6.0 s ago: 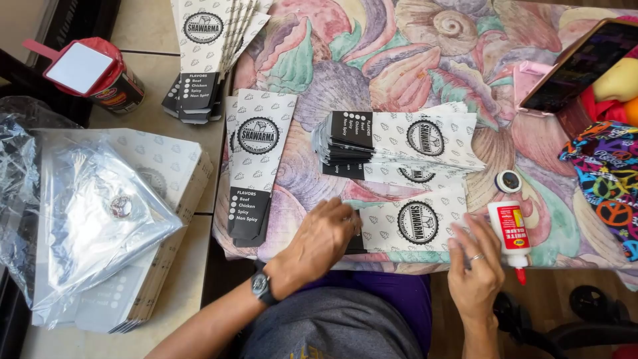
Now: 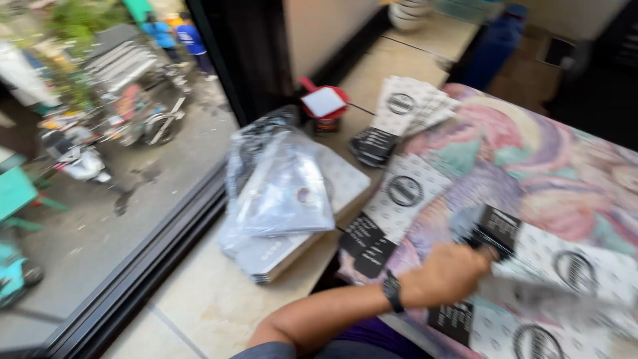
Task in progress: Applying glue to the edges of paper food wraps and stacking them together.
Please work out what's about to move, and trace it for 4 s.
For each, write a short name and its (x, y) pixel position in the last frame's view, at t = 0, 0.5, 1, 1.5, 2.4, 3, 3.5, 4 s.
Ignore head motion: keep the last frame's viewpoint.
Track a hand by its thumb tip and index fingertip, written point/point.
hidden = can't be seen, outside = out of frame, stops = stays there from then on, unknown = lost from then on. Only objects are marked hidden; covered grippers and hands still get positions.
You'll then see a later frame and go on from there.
white glue bottle with red nozzle: hidden outside outside outside outside outside outside (494, 346)
printed shawarma paper wrap: (543, 294) (427, 195) (400, 210) stops
printed shawarma paper wrap: (518, 337) (518, 337) (527, 343) (523, 345) (518, 342) (525, 343) (530, 341) (532, 332)
left hand: (471, 266)/(483, 263) (416, 217)/(422, 205) outside/(496, 336) outside/(473, 342) (492, 319)/(474, 316) (490, 315)/(472, 312) (492, 309)/(474, 308) (489, 304)/(474, 302)

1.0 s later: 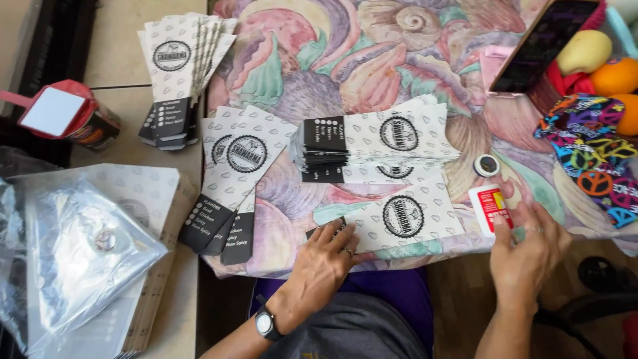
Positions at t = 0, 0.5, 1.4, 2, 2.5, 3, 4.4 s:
white glue bottle with red nozzle: (492, 212) (530, 233) (492, 247) (508, 243) (445, 245) (358, 247) (496, 219)
printed shawarma paper wrap: (384, 221) (384, 223) (384, 220) (388, 218) (388, 216) (388, 207) (381, 222)
left hand: (370, 257)/(354, 240) (368, 259)/(343, 256) (351, 223)/(339, 230) (348, 221)/(336, 228) (345, 216)/(333, 226) (343, 213)/(334, 218) (321, 254)/(332, 240)
right hand: (498, 222)/(516, 210) (522, 239)/(539, 223) (487, 253)/(515, 243) (504, 246)/(531, 243) (440, 251)/(464, 240) (354, 254)/(369, 238) (434, 246)/(431, 243)

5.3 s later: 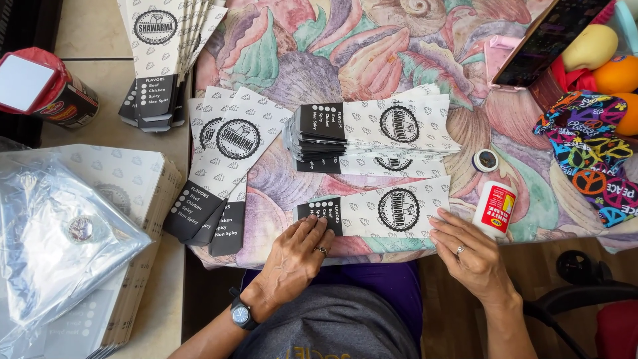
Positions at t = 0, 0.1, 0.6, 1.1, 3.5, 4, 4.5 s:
printed shawarma paper wrap: (377, 211) (377, 211) (376, 211) (375, 212) (234, 139) stops
printed shawarma paper wrap: hidden hidden hidden hidden (305, 202) (331, 206) (355, 211)
left hand: (323, 241)/(331, 232) (321, 243)/(332, 230) (321, 245)/(328, 233) (367, 228)/(365, 191) (293, 164)/(287, 162) unknown
right hand: (431, 236)/(430, 233) (432, 235)/(429, 233) (379, 229)/(389, 182) (381, 234)/(389, 184) unknown

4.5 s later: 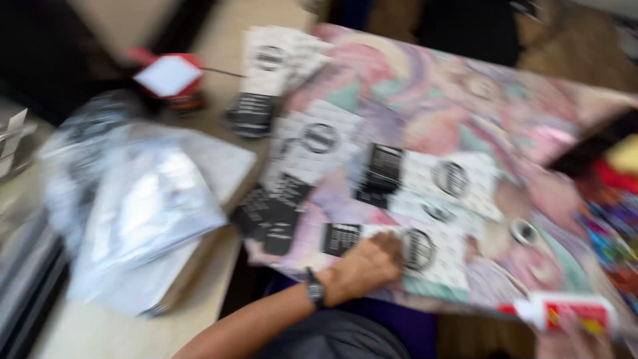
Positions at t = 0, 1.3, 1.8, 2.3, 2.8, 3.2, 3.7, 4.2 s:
white glue bottle with red nozzle: hidden (497, 297) (407, 265) (370, 253) (516, 270) (527, 273) stops
printed shawarma paper wrap: (399, 247) (407, 246) (413, 239) (410, 232) (400, 245) stops
left hand: (398, 270)/(395, 264) (409, 233)/(399, 236) (407, 225)/(398, 227) (406, 224)/(397, 226) (391, 257)/(384, 257) (359, 266)/(370, 257) stops

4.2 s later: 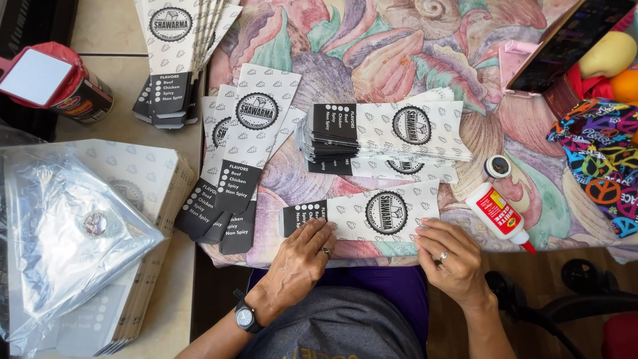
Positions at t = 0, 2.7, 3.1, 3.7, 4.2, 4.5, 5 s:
white glue bottle with red nozzle: (498, 214) (498, 214) (498, 214) (498, 214) (508, 225) (534, 246) (522, 259)
printed shawarma paper wrap: (364, 215) hidden (312, 151) (249, 156) stops

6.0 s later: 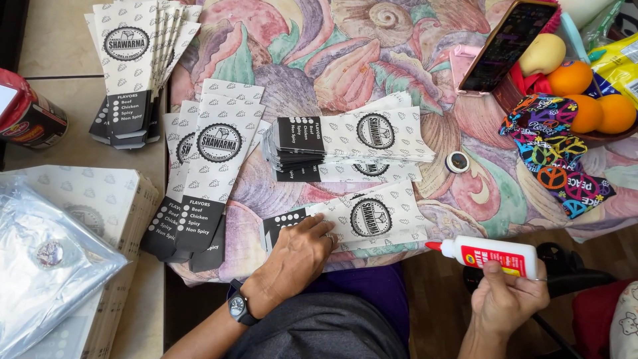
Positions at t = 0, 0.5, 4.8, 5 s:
white glue bottle with red nozzle: (491, 257) (480, 245) (509, 248) (515, 255)
printed shawarma paper wrap: (349, 221) (349, 220) (227, 180) (227, 180)
left hand: (346, 251)/(329, 249) (330, 217)/(324, 216) (348, 265)/(340, 263) (351, 259)/(349, 246)
right hand: (487, 259)/(513, 254) (477, 247)/(498, 248) (457, 214)/(487, 223) (506, 256)/(515, 248)

